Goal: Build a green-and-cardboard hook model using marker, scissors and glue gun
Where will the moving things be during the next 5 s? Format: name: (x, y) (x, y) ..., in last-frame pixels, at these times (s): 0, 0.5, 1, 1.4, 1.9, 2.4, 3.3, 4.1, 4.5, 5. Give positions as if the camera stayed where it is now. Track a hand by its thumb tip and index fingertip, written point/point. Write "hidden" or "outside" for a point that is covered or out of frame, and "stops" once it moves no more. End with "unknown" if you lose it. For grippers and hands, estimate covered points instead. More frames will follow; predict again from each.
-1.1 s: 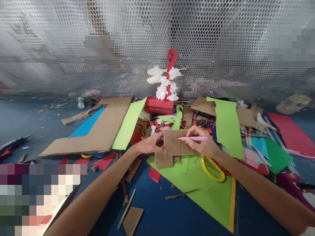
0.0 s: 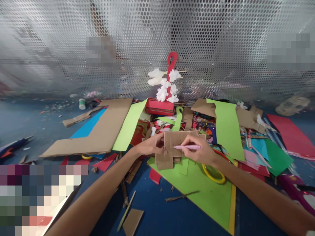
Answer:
pink marker pen: (187, 147) (189, 146) (187, 146) (193, 143) (193, 143) (185, 147) (187, 146) (194, 136) (195, 135) (198, 135)
right hand: (183, 150)/(183, 149) (185, 149)/(186, 148) (184, 148)/(184, 148) (189, 145)/(190, 146) (189, 145)/(191, 145) (181, 149)/(179, 149) (184, 149)/(183, 149) (189, 138)/(187, 137) (189, 136)/(189, 136) (190, 137)/(193, 140)

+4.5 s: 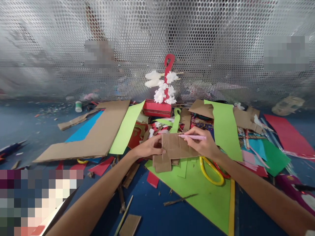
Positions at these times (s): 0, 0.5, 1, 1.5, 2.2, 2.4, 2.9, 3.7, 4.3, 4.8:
pink marker pen: (193, 137) (196, 137) (196, 137) (196, 138) (200, 132) (195, 130) (178, 137) (176, 139) (176, 139) (188, 128)
right hand: (186, 138)/(186, 138) (187, 139)/(190, 141) (188, 139)/(190, 141) (188, 139)/(190, 141) (191, 134)/(193, 134) (190, 131)/(192, 131) (177, 139)/(175, 138) (176, 141)/(173, 140) (176, 141)/(174, 140) (187, 130)/(183, 129)

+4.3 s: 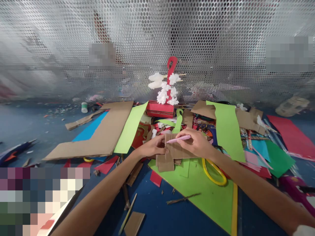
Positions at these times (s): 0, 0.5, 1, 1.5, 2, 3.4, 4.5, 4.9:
notched brown cardboard piece: (182, 147) (182, 148) (182, 148) (182, 148) (182, 148) (182, 130) (177, 134) (176, 134)
pink marker pen: (179, 139) (190, 128) (199, 134) (199, 136) (198, 136) (202, 125) (186, 135) (185, 135)
left hand: (170, 153)/(175, 139) (170, 153)/(174, 140) (169, 153)/(175, 140) (170, 153)/(175, 140) (170, 153)/(175, 140) (169, 136)/(176, 131) (173, 145)/(175, 131) (174, 145)/(175, 131)
right hand: (179, 141)/(176, 140) (189, 130)/(186, 129) (194, 137)/(193, 139) (193, 138)/(192, 140) (192, 138)/(191, 140) (190, 129)/(195, 124) (181, 137)/(181, 135) (180, 137)/(180, 135)

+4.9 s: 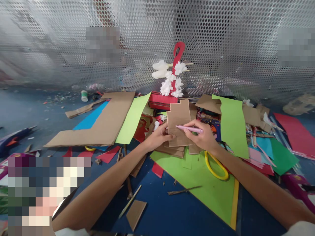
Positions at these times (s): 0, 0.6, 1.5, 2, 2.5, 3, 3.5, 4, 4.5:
pink marker pen: (190, 128) (190, 131) (190, 134) (190, 136) (190, 139) (190, 141) (190, 142) (189, 142) (191, 139)
right hand: (184, 131)/(184, 129) (185, 133)/(184, 132) (186, 137)/(185, 136) (186, 139)/(186, 139) (186, 143)/(185, 142) stops

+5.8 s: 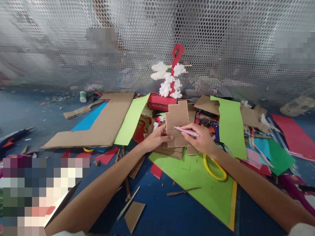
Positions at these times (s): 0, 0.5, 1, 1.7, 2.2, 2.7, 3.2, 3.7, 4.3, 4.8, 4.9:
notched brown cardboard piece: (179, 128) (179, 128) (179, 128) (179, 132) (181, 129) (182, 131) (184, 136) stops
pink marker pen: (187, 131) (187, 131) (188, 134) (213, 115) (223, 125) (221, 127) (232, 130) (204, 124) (203, 121) stops
left hand: (175, 140)/(177, 124) (175, 139)/(177, 125) (175, 140)/(177, 125) (172, 134)/(175, 121) (167, 131)/(172, 118) (171, 139)/(175, 125) (174, 144)/(177, 130) stops
right hand: (183, 133)/(181, 130) (183, 134)/(182, 131) (183, 135)/(182, 133) (199, 115)/(205, 110) (206, 126)/(214, 121) (208, 131)/(214, 132) (222, 130)/(220, 123) (195, 126)/(193, 124) stops

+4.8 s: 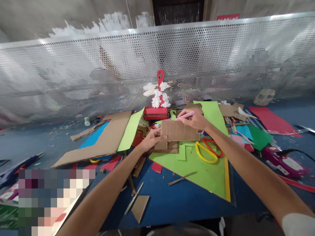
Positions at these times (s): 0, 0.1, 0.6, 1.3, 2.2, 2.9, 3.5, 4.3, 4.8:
notched brown cardboard piece: (176, 132) (176, 132) (176, 132) (176, 132) (170, 124) stops
pink marker pen: (186, 116) (185, 116) (185, 118) (186, 118) (182, 124) (181, 126) (181, 122) (170, 121) (168, 125)
left hand: (168, 138)/(170, 132) (168, 138)/(170, 132) (167, 138)/(169, 131) (168, 138)/(170, 131) (165, 132)/(165, 126) stops
right hand: (180, 119)/(179, 120) (180, 120)/(179, 120) (181, 122)/(180, 123) (181, 123)/(181, 125) (178, 124)/(176, 123) (177, 127)/(175, 126) (177, 123)/(176, 122) (169, 124)/(164, 118) (167, 126)/(162, 122)

